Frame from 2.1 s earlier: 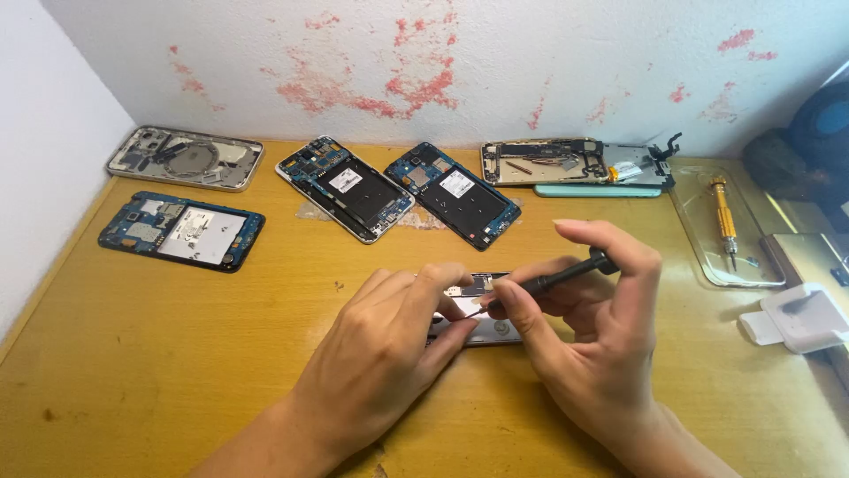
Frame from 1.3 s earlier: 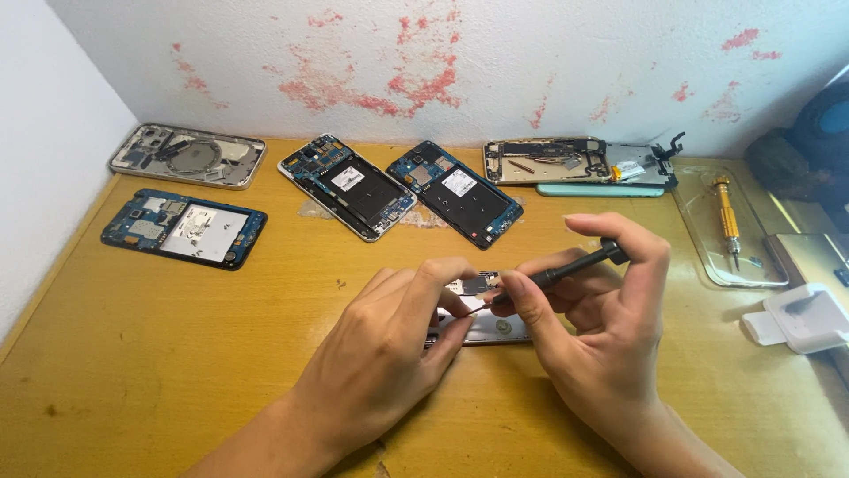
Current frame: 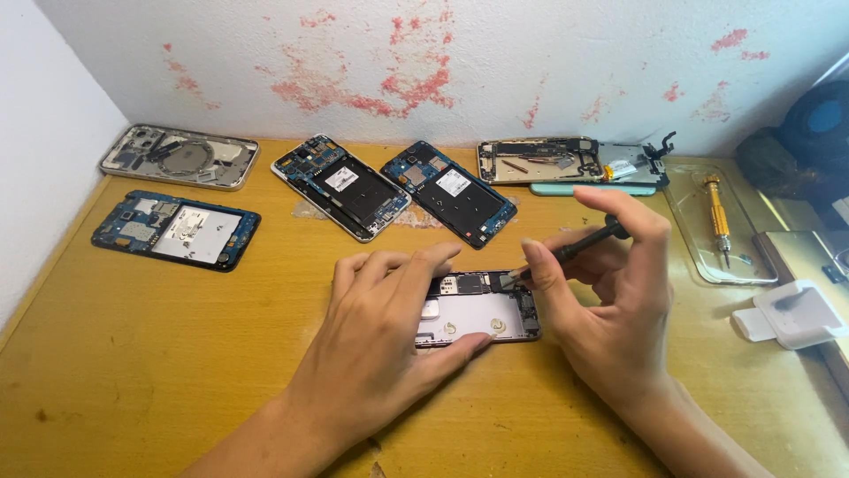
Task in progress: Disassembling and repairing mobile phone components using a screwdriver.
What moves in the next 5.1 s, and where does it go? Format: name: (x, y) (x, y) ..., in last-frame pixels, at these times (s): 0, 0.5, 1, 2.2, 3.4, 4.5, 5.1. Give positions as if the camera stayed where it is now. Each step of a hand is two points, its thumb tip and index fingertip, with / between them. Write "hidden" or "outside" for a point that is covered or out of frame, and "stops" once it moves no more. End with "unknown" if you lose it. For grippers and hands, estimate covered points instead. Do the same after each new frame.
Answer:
black precision screwdriver: (565, 252) (596, 233) (604, 237) (583, 251) (570, 258) (552, 269) (573, 244)
opened phone with silver battery bay: (471, 308) (474, 312) (499, 318) (484, 303) (484, 303) (471, 301) (471, 304)
left hand: (480, 347)/(450, 250) (489, 299)/(474, 286) (521, 291)/(502, 281) (470, 276)/(486, 302) (485, 312)/(482, 307) (470, 317)/(466, 303) (473, 317)/(460, 282)
right hand: (530, 254)/(589, 195) (574, 215)/(628, 172) (586, 219)/(637, 176) (556, 239)/(622, 188) (544, 248)/(601, 194) (504, 292)/(578, 209) (528, 253)/(605, 182)

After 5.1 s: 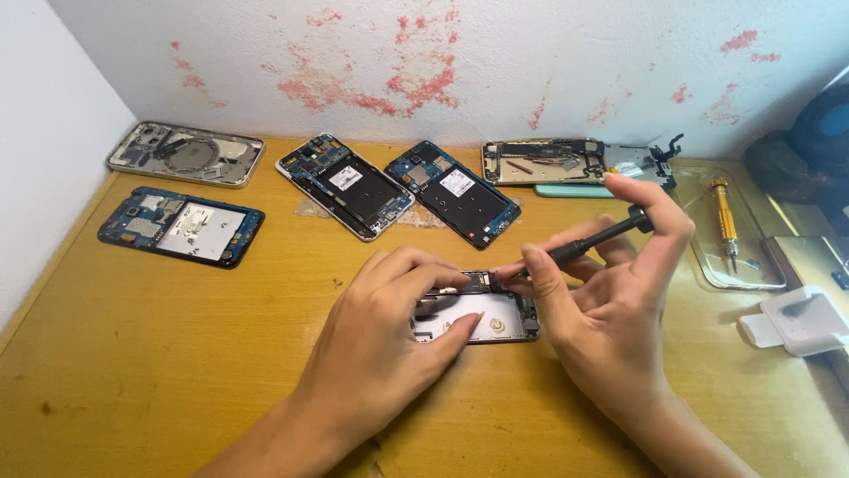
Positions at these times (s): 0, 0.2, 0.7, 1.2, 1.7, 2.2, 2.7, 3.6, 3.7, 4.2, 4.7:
black precision screwdriver: (576, 248) (560, 255) (543, 263) (546, 257) (547, 257) (545, 260) (566, 248) (558, 250) (548, 253) (530, 247) (533, 249)
left hand: (472, 322)/(459, 285) (446, 291)/(443, 271) (437, 294)/(441, 270) (469, 325)/(458, 307) (465, 324)/(457, 309) (466, 325)/(459, 306) (471, 331)/(452, 285) (470, 331)/(453, 288) (470, 332)/(453, 286) (469, 335)/(445, 275) (466, 333)/(445, 273)
right hand: (529, 257)/(609, 184) (518, 264)/(585, 191) (501, 283)/(557, 204) (512, 271)/(568, 196) (509, 275)/(566, 197) (503, 279)/(562, 201) (523, 256)/(590, 188) (519, 259)/(579, 193) (511, 265)/(567, 197) (510, 255)/(516, 196) (498, 265)/(525, 201)

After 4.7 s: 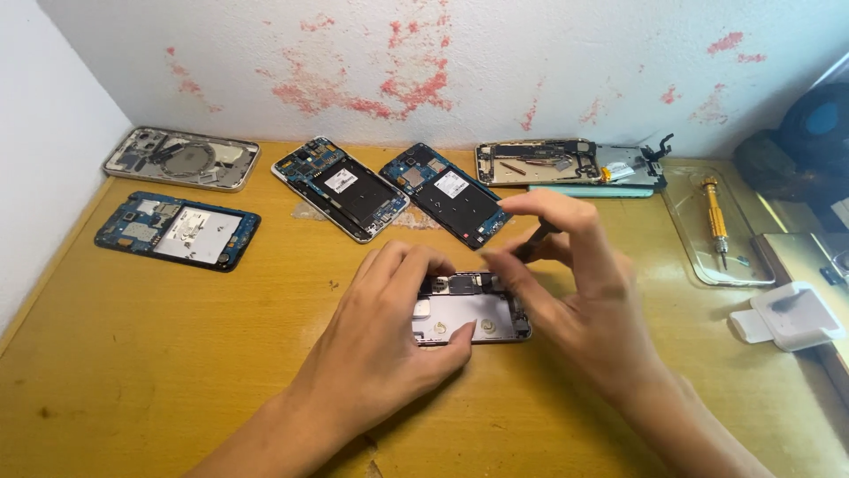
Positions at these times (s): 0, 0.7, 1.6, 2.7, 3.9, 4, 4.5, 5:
black precision screwdriver: (528, 247) (521, 248) (671, 193) (536, 254) (547, 256) (561, 251) (549, 259) (526, 252)
left hand: (463, 330)/(443, 271) (468, 335)/(459, 289) (472, 333)/(464, 288) (459, 323)/(449, 307) (470, 328)/(455, 293) (469, 328)/(454, 286) stops
right hand: (494, 263)/(519, 201) (487, 262)/(509, 196) (639, 193)/(709, 145) (520, 261)/(552, 202) (515, 268)/(577, 196) (522, 264)/(588, 194) (516, 270)/(568, 202) (505, 270)/(526, 200)

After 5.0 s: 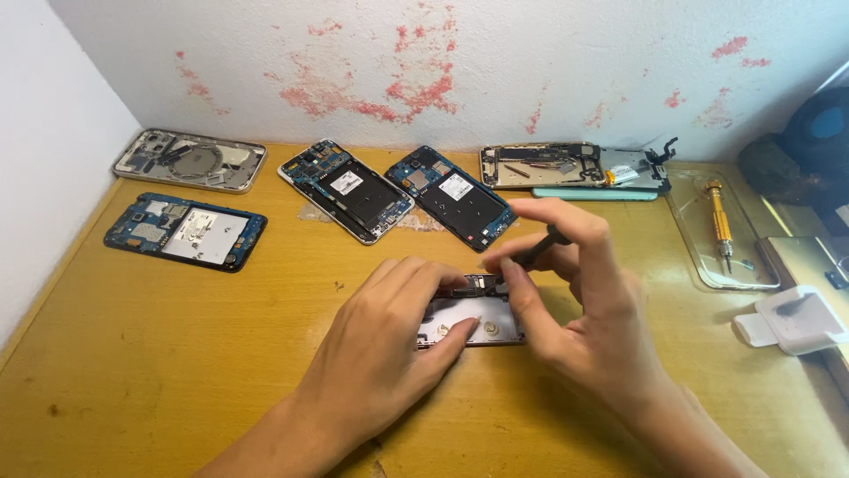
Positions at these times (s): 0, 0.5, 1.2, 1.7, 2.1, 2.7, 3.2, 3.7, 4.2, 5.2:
black precision screwdriver: (528, 255) (516, 247) (578, 236) (671, 194) (649, 208) (538, 263) (539, 263) (540, 264) (562, 247) (546, 254)
left hand: (470, 327)/(458, 286) (469, 328)/(458, 285) (466, 327)/(457, 294) (466, 322)/(463, 292) (469, 322)/(464, 290) (462, 320)/(452, 307) (463, 321)/(453, 309) (461, 322)/(450, 310) (473, 329)/(456, 285) (477, 337)/(455, 278)
right hand: (507, 272)/(528, 204) (487, 264)/(507, 201) (537, 248)/(594, 181) (640, 190)/(706, 148) (621, 198)/(682, 154) (524, 260)/(556, 212) (518, 263)/(559, 212) (513, 272)/(563, 209) (536, 244)/(587, 194) (512, 267)/(563, 201)

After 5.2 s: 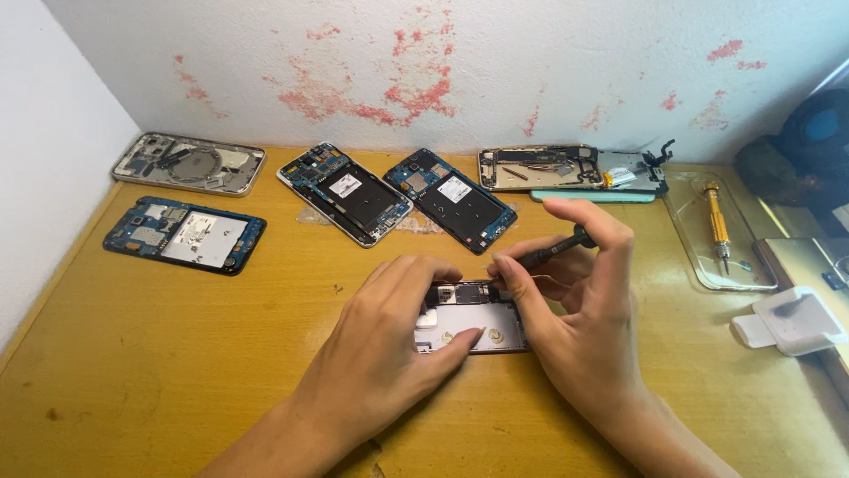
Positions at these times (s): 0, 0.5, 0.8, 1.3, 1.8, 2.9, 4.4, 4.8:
black precision screwdriver: (541, 255) (509, 248) (502, 251) (538, 243) (654, 197) (533, 266) stops
left hand: (474, 338)/(451, 280) (471, 339)/(449, 281) (469, 338)/(443, 285) (472, 336)/(443, 288) (468, 326)/(449, 299) (463, 324)/(453, 306) stops
right hand: (507, 268)/(557, 203) (487, 260)/(496, 197) (487, 270)/(493, 206) (508, 260)/(553, 183) (620, 197)/(683, 148) (521, 265)/(547, 218) (502, 284)/(557, 221) (500, 292)/(560, 203)

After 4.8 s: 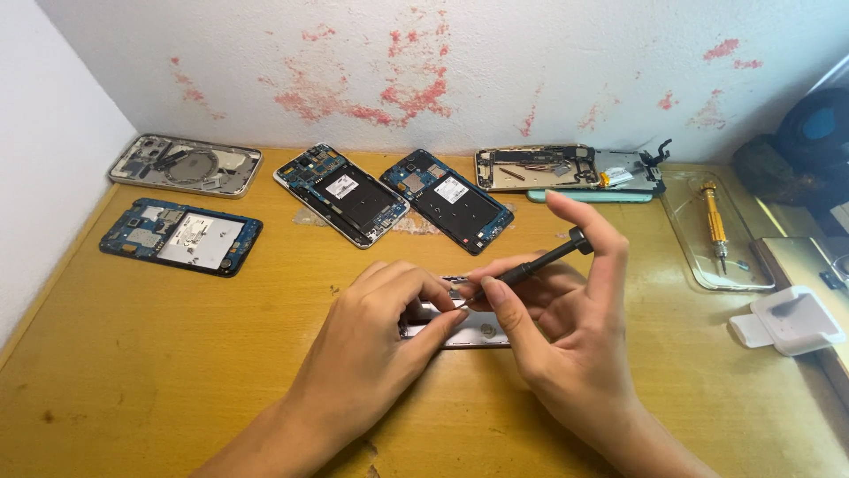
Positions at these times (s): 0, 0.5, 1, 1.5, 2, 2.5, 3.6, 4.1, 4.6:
black precision screwdriver: (525, 270) (559, 239) (534, 253) (533, 253) (517, 252) (513, 238) (516, 243) (483, 280) (639, 209)
opened phone with silver battery bay: (458, 313) (463, 314) (465, 316) (464, 316) (463, 318) (462, 317) (467, 318) (467, 308) (591, 232)
left hand: (455, 321)/(444, 308) (469, 333)/(451, 282) (471, 338)/(460, 301) (471, 339)/(462, 300) (468, 340)/(463, 303) (469, 338)/(463, 304) (471, 338)/(466, 301) (405, 278)/(417, 248) (420, 299)/(414, 246)
right hand: (493, 291)/(552, 201) (528, 257)/(599, 178) (505, 274)/(557, 201) (504, 275)/(553, 201) (491, 273)/(519, 203) (480, 257)/(505, 194) (492, 262)/(527, 184) (452, 347)/(453, 281) (589, 257)/(605, 224)

